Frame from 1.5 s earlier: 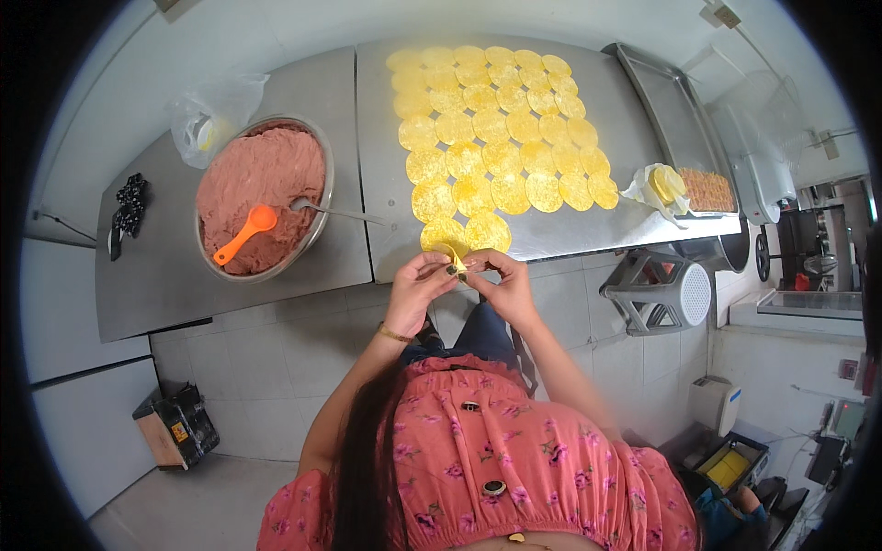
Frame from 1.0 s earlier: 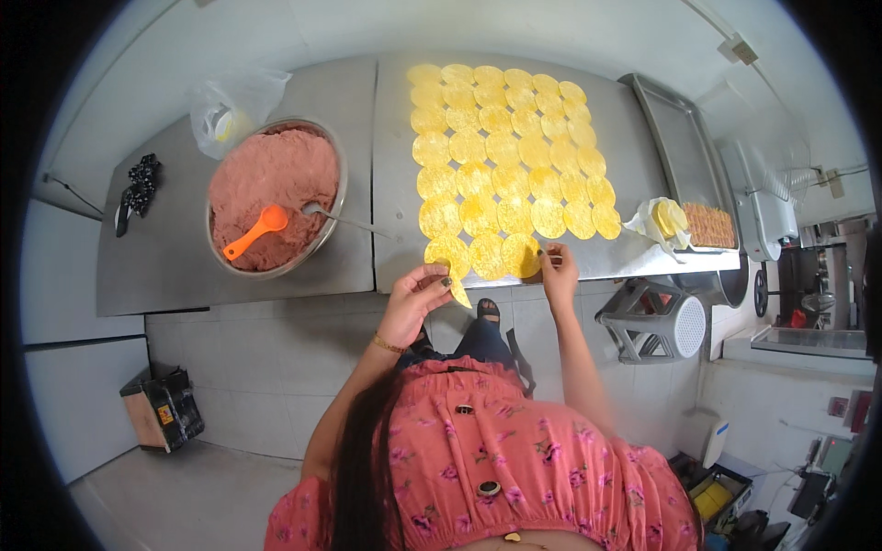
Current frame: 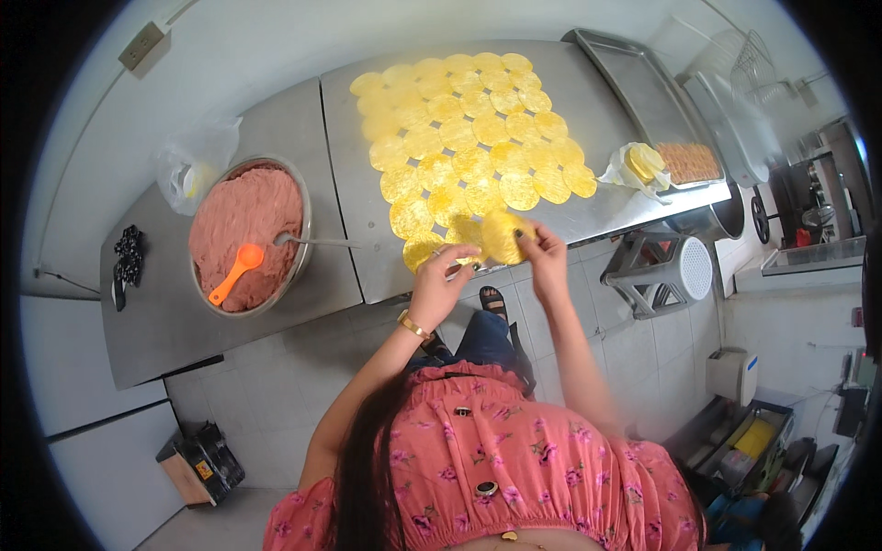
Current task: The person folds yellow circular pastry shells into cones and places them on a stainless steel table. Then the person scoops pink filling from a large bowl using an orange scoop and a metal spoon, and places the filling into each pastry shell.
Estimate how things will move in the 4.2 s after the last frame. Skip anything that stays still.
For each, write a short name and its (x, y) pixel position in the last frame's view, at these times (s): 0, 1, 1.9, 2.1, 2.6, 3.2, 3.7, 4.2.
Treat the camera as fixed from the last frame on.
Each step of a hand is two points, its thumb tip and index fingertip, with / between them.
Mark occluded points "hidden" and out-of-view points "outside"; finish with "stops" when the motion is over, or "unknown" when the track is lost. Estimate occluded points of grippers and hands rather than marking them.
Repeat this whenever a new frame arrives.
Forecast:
round yellow pastry wrapper: (506, 237) (536, 224) stops
round yellow pastry wrapper: (470, 258) (504, 235) stops
round yellow pastry wrapper: hidden hidden (625, 162) (625, 162) (634, 165) (585, 217) (551, 219) (557, 220)
round yellow pastry wrapper: hidden hidden hidden hidden (629, 167) (578, 217) (519, 250) (535, 238)
round yellow pastry wrapper: hidden hidden hidden hidden (635, 164) (589, 214) (531, 244) (547, 232)
left hand: (472, 269)/(473, 250) (475, 287)/(480, 260) (570, 258)/(572, 246) (578, 252)/(580, 242) (605, 219)/(606, 208) (587, 225)/(582, 214) (518, 255)/(512, 244) (537, 243)/(529, 234)
right hand: (516, 238)/(514, 222) (534, 242)/(545, 226) (627, 173)/(631, 168) (625, 173)/(629, 168) (646, 160)/(644, 157) (599, 222)/(596, 216) (575, 211)/(573, 204) (576, 229)/(575, 216)

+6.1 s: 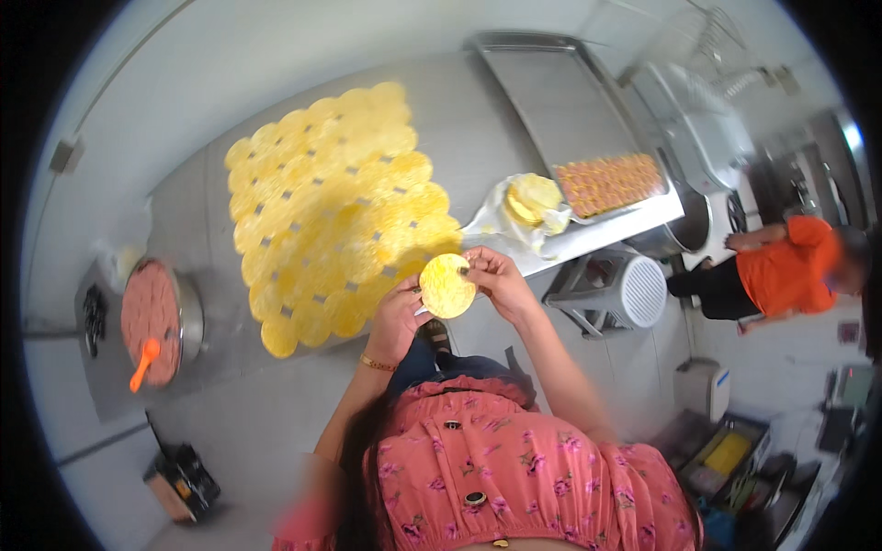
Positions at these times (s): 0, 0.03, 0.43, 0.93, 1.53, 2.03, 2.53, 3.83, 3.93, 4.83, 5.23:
metal spoon: (181, 340) (181, 340) hidden hidden hidden hidden hidden hidden hidden (110, 321) (113, 313)
plastic bag with stack of yellow wrappers: (526, 207) (526, 207) (526, 207) (528, 199) (532, 198) (518, 188) (519, 182) hidden hidden (452, 163) (452, 163)
round yellow pastry wrapper: (444, 288) (434, 300) (451, 266) stops
round yellow pastry wrapper: (448, 285) (457, 277) (535, 202) (524, 199) (519, 198) hidden hidden hidden hidden hidden hidden
left hand: (419, 291)/(433, 273) (422, 288)/(436, 271) (434, 286)/(448, 276) (493, 288)/(500, 275) (516, 244)/(488, 212) (515, 224)/(509, 213) (505, 203)/(498, 185) (165, 414)/(146, 413) (156, 408)/(138, 406) (147, 362)/(155, 368) (145, 363)/(154, 369)
right hand: (464, 274)/(460, 261) (475, 263)/(472, 250) (548, 199)/(554, 189) (540, 191)/(542, 178) (541, 191)/(529, 161) (544, 211)/(535, 203) (518, 203)/(504, 184) (193, 323)/(165, 293) (202, 325)/(174, 297) (148, 280)/(155, 274) (147, 278)/(150, 273)

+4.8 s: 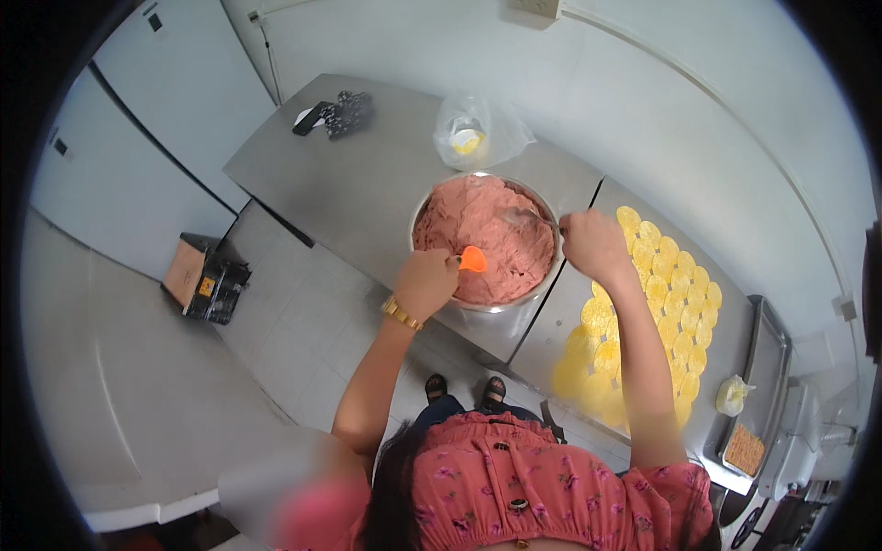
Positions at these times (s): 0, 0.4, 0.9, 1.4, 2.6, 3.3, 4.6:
orange plastic scoop: (463, 260) (443, 249) (448, 250) (450, 252) (456, 257) (466, 264) (451, 247)
metal spoon: (540, 219) (500, 194) (489, 251) (488, 267) (487, 269) (497, 263) (515, 248)
dollop of pink filling: hidden hidden hidden hidden hidden (483, 263) (472, 244)
left hand: (453, 259)/(444, 268) (434, 249)/(426, 260) (440, 245)/(437, 257) (443, 249)/(439, 261) (446, 256)/(444, 270) (457, 265)/(452, 272) (439, 250)/(437, 257)
right hand: (567, 235)/(568, 238) (524, 210)/(522, 207) (516, 289)/(508, 258) (515, 308)/(506, 272) (502, 322)/(503, 280) (519, 300)/(511, 272) (537, 286)/(533, 263)

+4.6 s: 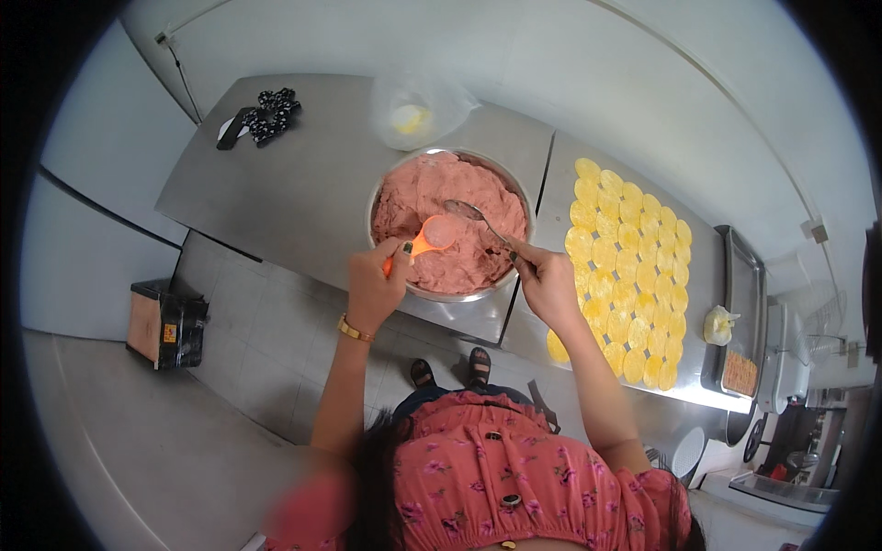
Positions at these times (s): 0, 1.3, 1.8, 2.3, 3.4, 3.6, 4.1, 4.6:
orange plastic scoop: (422, 242) (439, 230) (450, 224) (463, 225) (421, 247) (421, 249) (418, 250) (413, 267)
metal spoon: (488, 227) (489, 239) (494, 235) (509, 235) (602, 176) (606, 170) (619, 160) (472, 191)
dollop of pink filling: (440, 231) (458, 227) (468, 223) (481, 223) (593, 168) stops
left hand: (408, 247)/(406, 255) (426, 233)/(423, 239) (435, 231)/(431, 233) (450, 233)/(444, 236) (409, 259)/(404, 266) (406, 260)/(401, 269) (404, 257)/(402, 264) (401, 265)/(396, 278)
right hand: (520, 264)/(511, 241) (513, 289)/(510, 252) (532, 275)/(523, 238) (537, 271)/(535, 257) (612, 193)/(612, 192) (614, 191)/(613, 188) (621, 184)/(618, 177) (507, 210)/(495, 191)

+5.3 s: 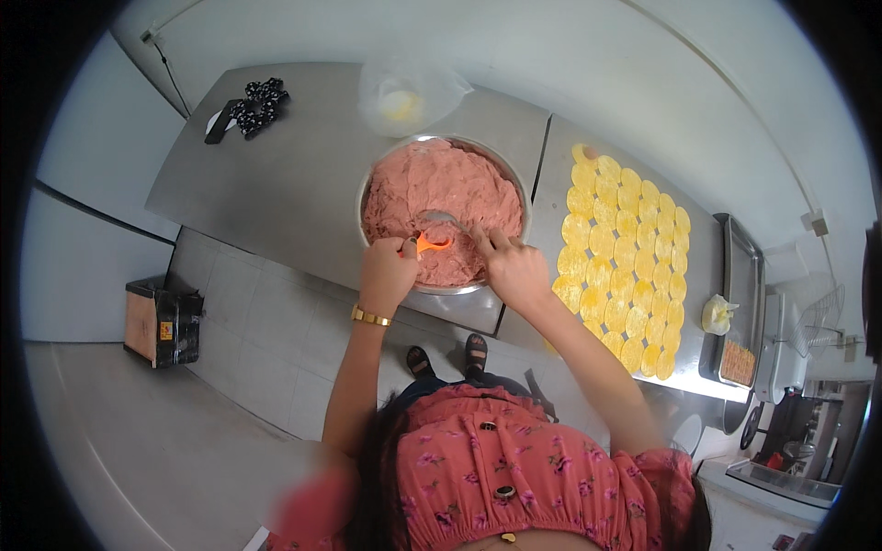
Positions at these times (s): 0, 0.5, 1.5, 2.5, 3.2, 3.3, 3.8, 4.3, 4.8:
metal spoon: (459, 225) (473, 250) (474, 242) (480, 239) (483, 240) (483, 239) (486, 235) (486, 228) (487, 217)
dollop of pink filling: hidden hidden hidden (457, 235) (451, 230) (446, 227) (453, 228) (453, 227) (445, 215)
left hand: (412, 241)/(407, 256) (416, 243)/(417, 258) (425, 237)/(426, 254) (430, 238)/(424, 246) (413, 243)/(413, 261) (410, 243)/(409, 261) (422, 238)/(416, 245) (418, 234)/(411, 244) (412, 224)/(408, 235)
right hand: (497, 260)/(487, 227) (501, 297)/(491, 256) (499, 293)/(492, 249) (510, 285)/(499, 248) (509, 273)/(495, 243) (511, 265)/(497, 242) (514, 280)/(505, 251) (516, 265)/(506, 241) (522, 268)/(512, 233)

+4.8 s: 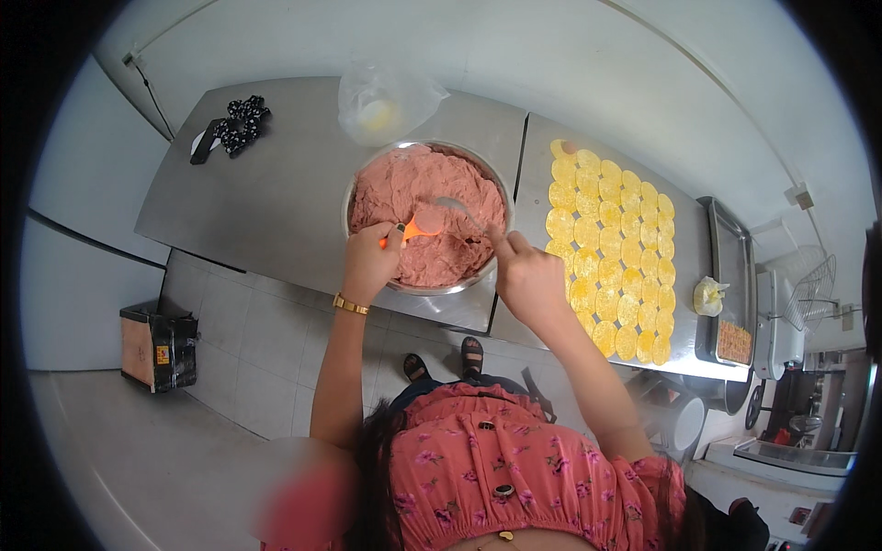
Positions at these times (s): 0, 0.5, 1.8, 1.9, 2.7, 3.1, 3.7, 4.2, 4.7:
orange plastic scoop: (412, 230) (410, 233) (428, 238) (427, 237) (431, 235) (432, 229) (399, 250) stops
metal spoon: (470, 216) (482, 215) (475, 229) (478, 224) (490, 236) (486, 239) (599, 167) (606, 168) (603, 136)
dollop of pink filling: (430, 218) (429, 222) (444, 231) (443, 229) (454, 229) (450, 226) (589, 159) (593, 160) hidden
left hand: (398, 228)/(394, 240) (398, 230)/(392, 241) (416, 235)/(409, 243) (417, 236)/(409, 244) (424, 243)/(417, 250) (420, 234)/(416, 238) (385, 256)/(383, 271) stops
right hand: (508, 262)/(496, 229) (514, 236)/(507, 224) (522, 264)/(511, 234) (524, 264)/(514, 233) (515, 245)/(505, 250) (510, 250)/(499, 251) (610, 183)/(609, 183) (612, 188)/(612, 190) (602, 161)/(595, 155)

